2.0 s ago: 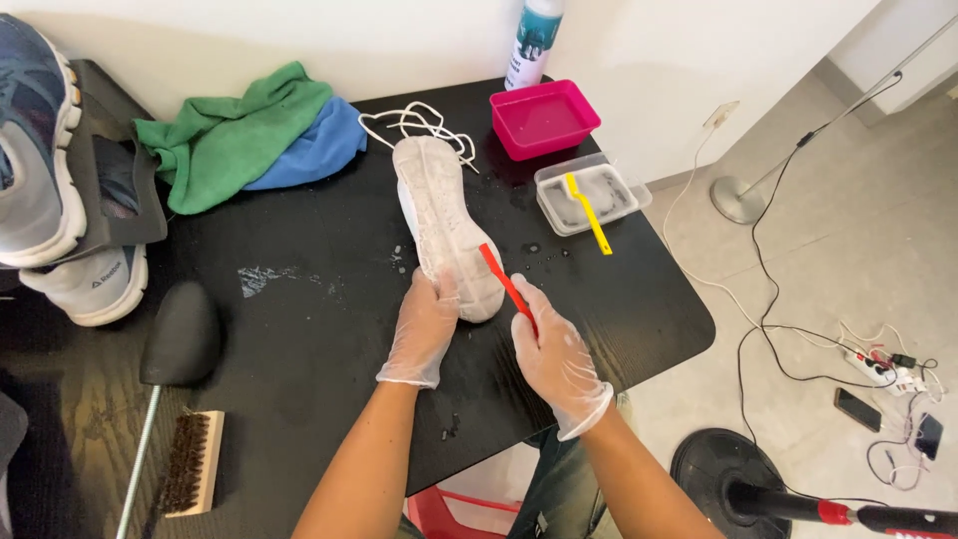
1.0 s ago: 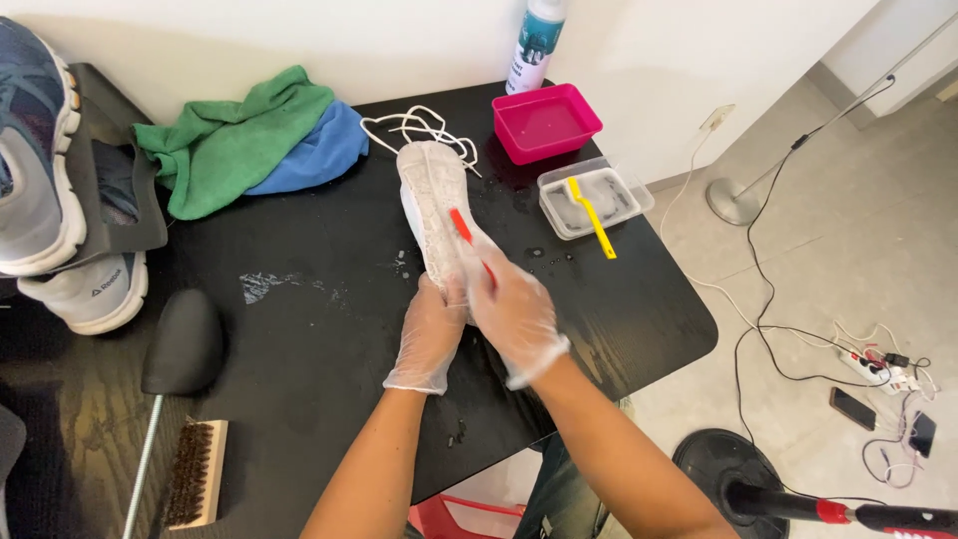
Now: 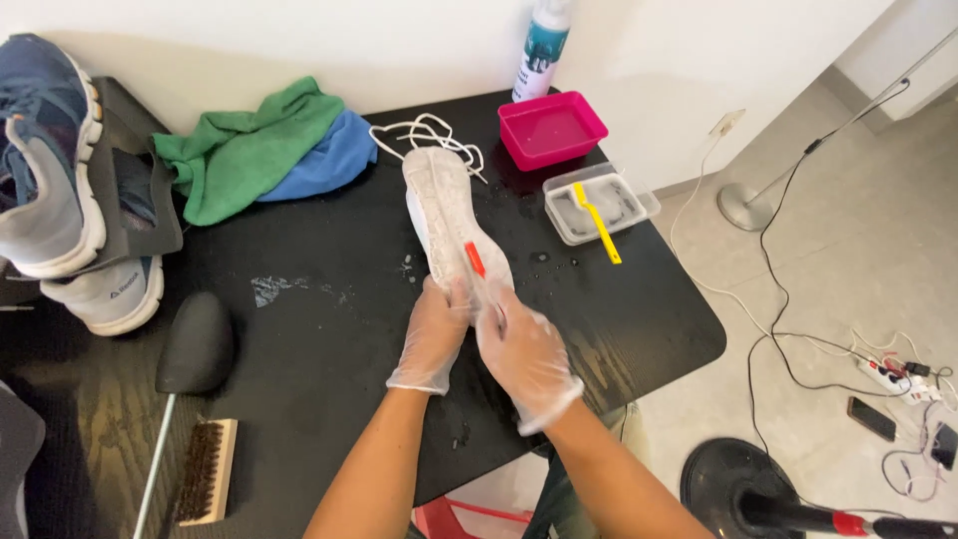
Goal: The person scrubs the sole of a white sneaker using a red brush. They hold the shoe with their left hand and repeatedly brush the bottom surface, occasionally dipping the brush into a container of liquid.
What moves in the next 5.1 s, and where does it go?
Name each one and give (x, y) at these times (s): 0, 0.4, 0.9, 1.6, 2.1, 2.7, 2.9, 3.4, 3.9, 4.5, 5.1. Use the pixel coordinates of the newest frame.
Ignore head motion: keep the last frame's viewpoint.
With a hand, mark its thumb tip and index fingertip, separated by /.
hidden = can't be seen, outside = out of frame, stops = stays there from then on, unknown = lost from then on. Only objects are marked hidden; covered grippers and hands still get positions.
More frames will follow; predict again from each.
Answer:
red brush: (486, 281) (472, 269) (478, 264) (488, 289) (485, 300) (470, 262) (479, 250) (472, 238) (461, 199) (444, 166) (464, 199)
right hand: (488, 312)/(484, 295) (465, 295)/(470, 281) (467, 286)/(475, 265) (467, 320)/(487, 300) (465, 321)/(482, 313) (463, 280)/(470, 266) (489, 271)/(482, 244) (482, 260)/(476, 239) (455, 208)/(461, 204) (445, 173)/(444, 160) (465, 204)/(464, 198)

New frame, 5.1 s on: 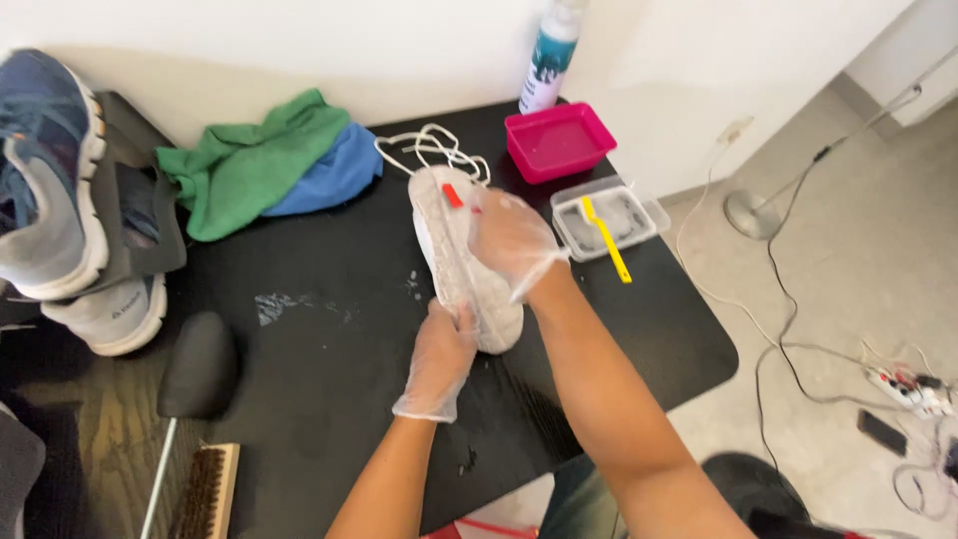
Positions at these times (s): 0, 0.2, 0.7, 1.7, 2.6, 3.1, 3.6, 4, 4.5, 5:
white sneaker: (461, 258) (461, 260) (462, 259) (455, 253) (430, 272) (408, 324) (408, 328) (417, 326) (439, 307) (444, 302)
red brush: (472, 213) (453, 177) (457, 181) (492, 260) (527, 371) (543, 430) (552, 404) (638, 327) (645, 224) (666, 253)
left hand: (459, 307)/(450, 312) (464, 311)/(451, 315) (464, 307)/(452, 311) (459, 300)/(445, 306) (444, 313)/(435, 313) (389, 374)/(351, 361) (381, 285)/(316, 304) (435, 299)/(308, 266) (459, 288)/(361, 209) (473, 273)/(378, 203)
right hand: (473, 219)/(472, 211) (453, 178)/(452, 175) (464, 190)/(459, 184) (500, 286)/(495, 256) (542, 389)/(530, 361) (568, 459)/(542, 456) (571, 434)/(551, 434) (646, 365)/(631, 344) (647, 239)/(647, 227) (675, 280)/(666, 280)

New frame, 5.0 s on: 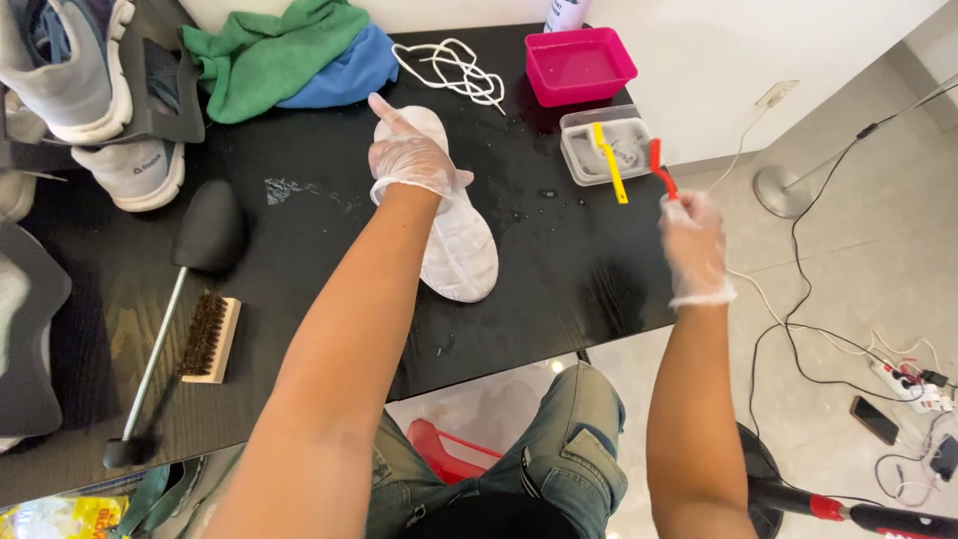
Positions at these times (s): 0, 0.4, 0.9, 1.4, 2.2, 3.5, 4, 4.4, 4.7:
white sneaker: (443, 207) (446, 205) (441, 201) (440, 199) (436, 197) (438, 193) (439, 193) (423, 187) (437, 183)
red brush: (666, 178) (503, 265) (487, 248) (507, 257) (483, 243) (476, 252) (509, 284) (505, 271) (499, 272)
left hand: (474, 182)/(388, 99) (477, 182)/(412, 123) (466, 180)/(407, 108) (464, 181)/(395, 102) (456, 179)/(399, 107) (457, 170)/(402, 114) (469, 160)/(373, 100) (412, 240)/(393, 244) (464, 230)/(430, 235)
right hand: (670, 205)/(663, 207) (517, 277)/(520, 307) (498, 266)/(505, 287) (513, 275)/(519, 296) (488, 260)/(498, 277) (480, 267)/(495, 281) (526, 306)/(532, 331) (516, 291)/(509, 295) (511, 290)/(501, 292)

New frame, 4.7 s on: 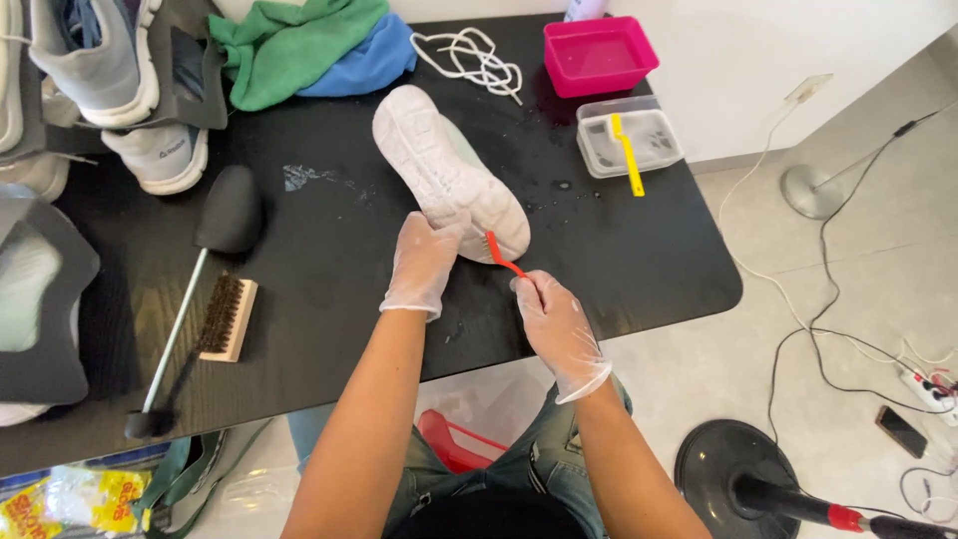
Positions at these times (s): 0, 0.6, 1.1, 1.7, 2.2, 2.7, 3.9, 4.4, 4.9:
white sneaker: (451, 175) (463, 169) (438, 226) (433, 224) (445, 215) (449, 202) (447, 199) (441, 200) (437, 202)
red brush: (510, 265) (541, 253) (514, 287) (503, 296) (505, 294) (497, 249) (501, 262) (493, 241) (486, 226)
left hand: (477, 221)/(443, 227) (479, 202)/(467, 202) (417, 247)/(407, 254) (492, 331)/(371, 254) (494, 300)/(388, 244) (489, 290)/(391, 232) (477, 287)/(389, 226) stops
right hand: (522, 283)/(512, 286) (558, 272)/(542, 275) (521, 308)/(518, 312) (514, 318)/(505, 307) (511, 317)/(511, 316) (507, 260)/(501, 284) (509, 271)/(508, 285) (497, 255)/(499, 262) (488, 237)/(495, 249)

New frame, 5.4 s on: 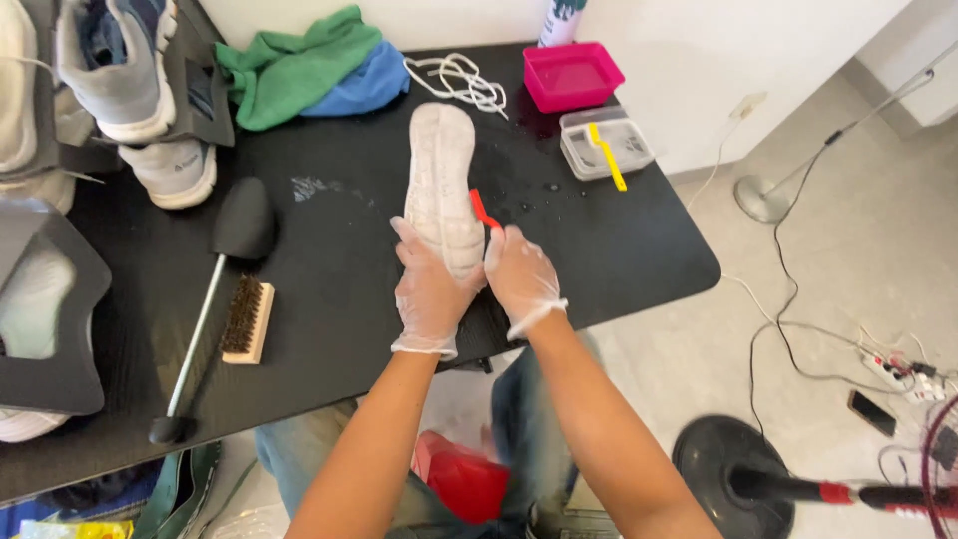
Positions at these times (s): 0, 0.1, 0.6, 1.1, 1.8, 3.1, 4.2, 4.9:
red brush: (491, 223) (497, 244) (494, 229) (492, 229) (525, 263) (655, 142) (483, 210) (484, 211)
right hand: (494, 230)/(502, 243) (501, 252)/(506, 269) (495, 235)/(502, 248) (491, 236)/(499, 250) (531, 272)/(531, 290) (663, 151)/(659, 155) (494, 226)/(477, 191) (492, 222)/(478, 205)

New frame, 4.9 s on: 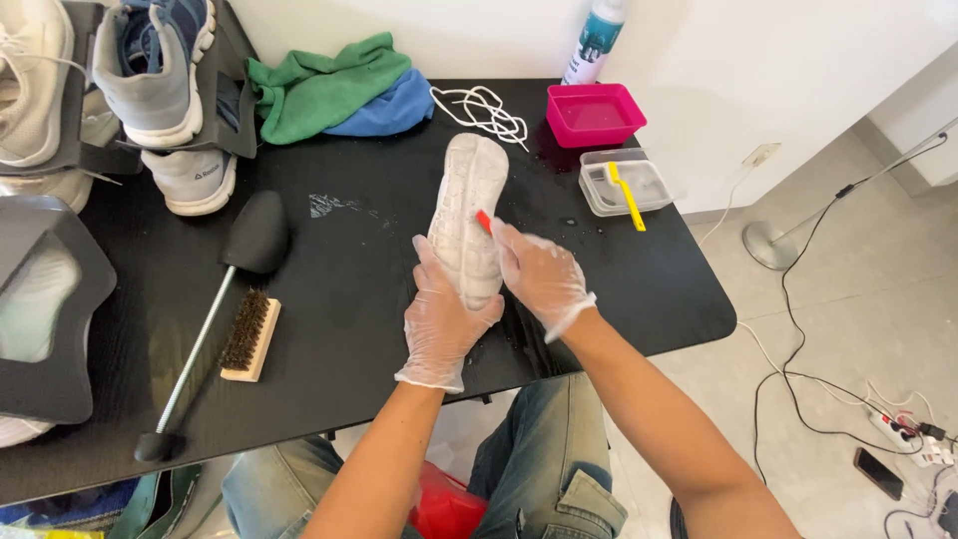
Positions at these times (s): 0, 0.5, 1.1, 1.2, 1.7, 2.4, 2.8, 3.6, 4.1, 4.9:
red brush: (500, 240) (502, 247) (499, 261) (500, 238) (507, 254) (502, 227) (507, 243) (504, 218) (494, 220) (490, 227)
right hand: (508, 252)/(494, 233) (507, 256)/(492, 244) (504, 264)/(503, 278) (500, 238)/(507, 250) (507, 255)/(517, 269) (500, 236)/(504, 239) (504, 252)/(501, 256) (500, 221)/(498, 223) (492, 228)/(486, 226) (490, 238)/(485, 230)

